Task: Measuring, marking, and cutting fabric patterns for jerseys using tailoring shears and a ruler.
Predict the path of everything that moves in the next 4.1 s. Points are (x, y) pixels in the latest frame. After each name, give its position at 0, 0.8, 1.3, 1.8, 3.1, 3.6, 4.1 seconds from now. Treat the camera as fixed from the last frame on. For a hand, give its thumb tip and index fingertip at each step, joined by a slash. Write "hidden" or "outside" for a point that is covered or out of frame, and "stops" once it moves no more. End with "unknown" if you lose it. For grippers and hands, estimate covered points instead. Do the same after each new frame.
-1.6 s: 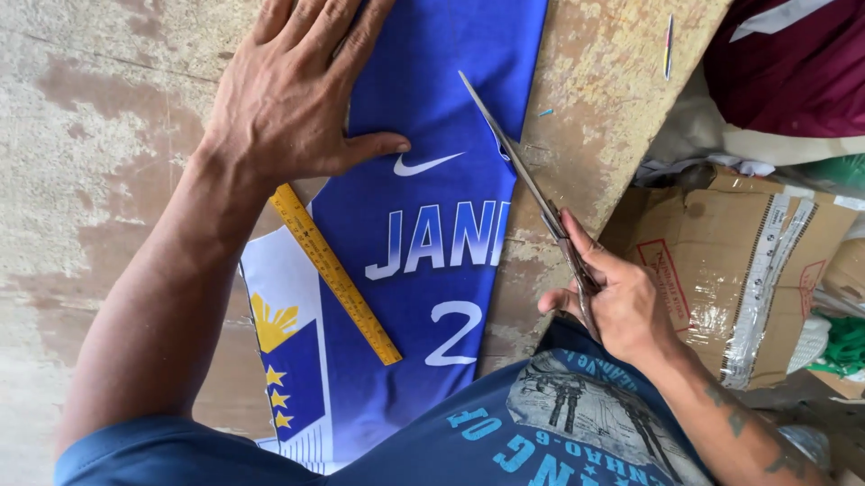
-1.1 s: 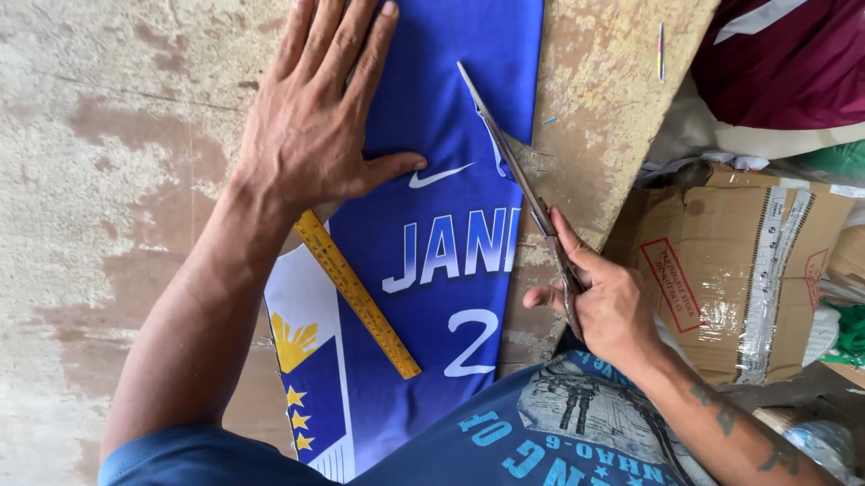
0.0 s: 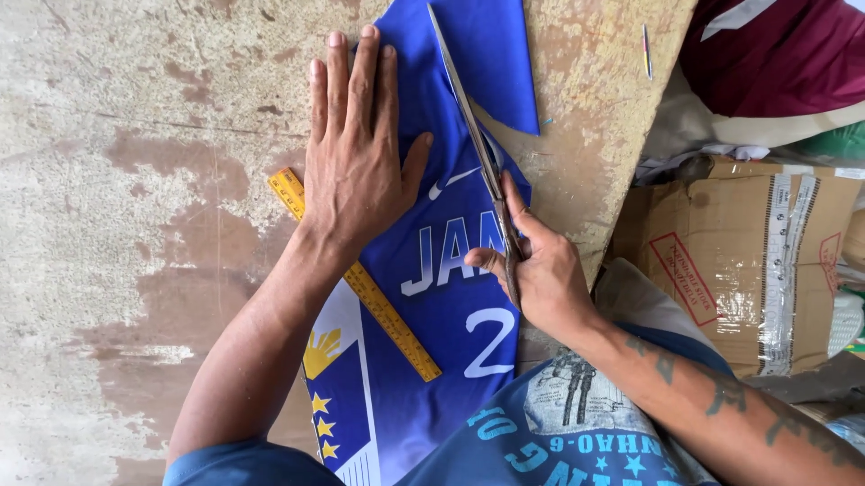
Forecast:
metal tailoring shears: (495, 189) (463, 171) (557, 113) (613, 33) (630, 62) stops
blue jersey front panel with lettering: (432, 277) (432, 277) (432, 277) (432, 277) (337, 293) outside hidden
curved blue fabric scrap: (493, 68) (493, 68) (560, 34) (563, 52) stops
right hand: (473, 253)/(508, 170) (443, 233)/(476, 151) (569, 126)/(567, 76) (584, 131)/(619, 21) (639, 152)/(667, 103) unknown

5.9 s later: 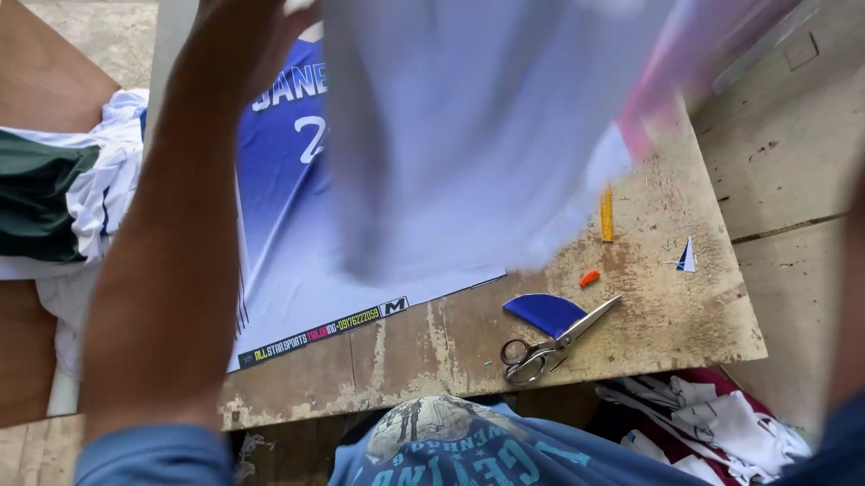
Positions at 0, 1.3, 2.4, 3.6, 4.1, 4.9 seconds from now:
blue jersey front panel with lettering: (304, 216) (304, 216) (304, 216) (336, 201) (362, 267) (283, 268)
white-backed jersey panel: (487, 121) (338, 118) (357, 233) (351, 168) (378, 261) (330, 251)
left hand: (379, 113)/(387, 81) (135, 138)/(110, 156) (254, 392)/(246, 372) (183, 274)/(157, 253) (239, 274)/(212, 260) (247, 356)/(229, 347)

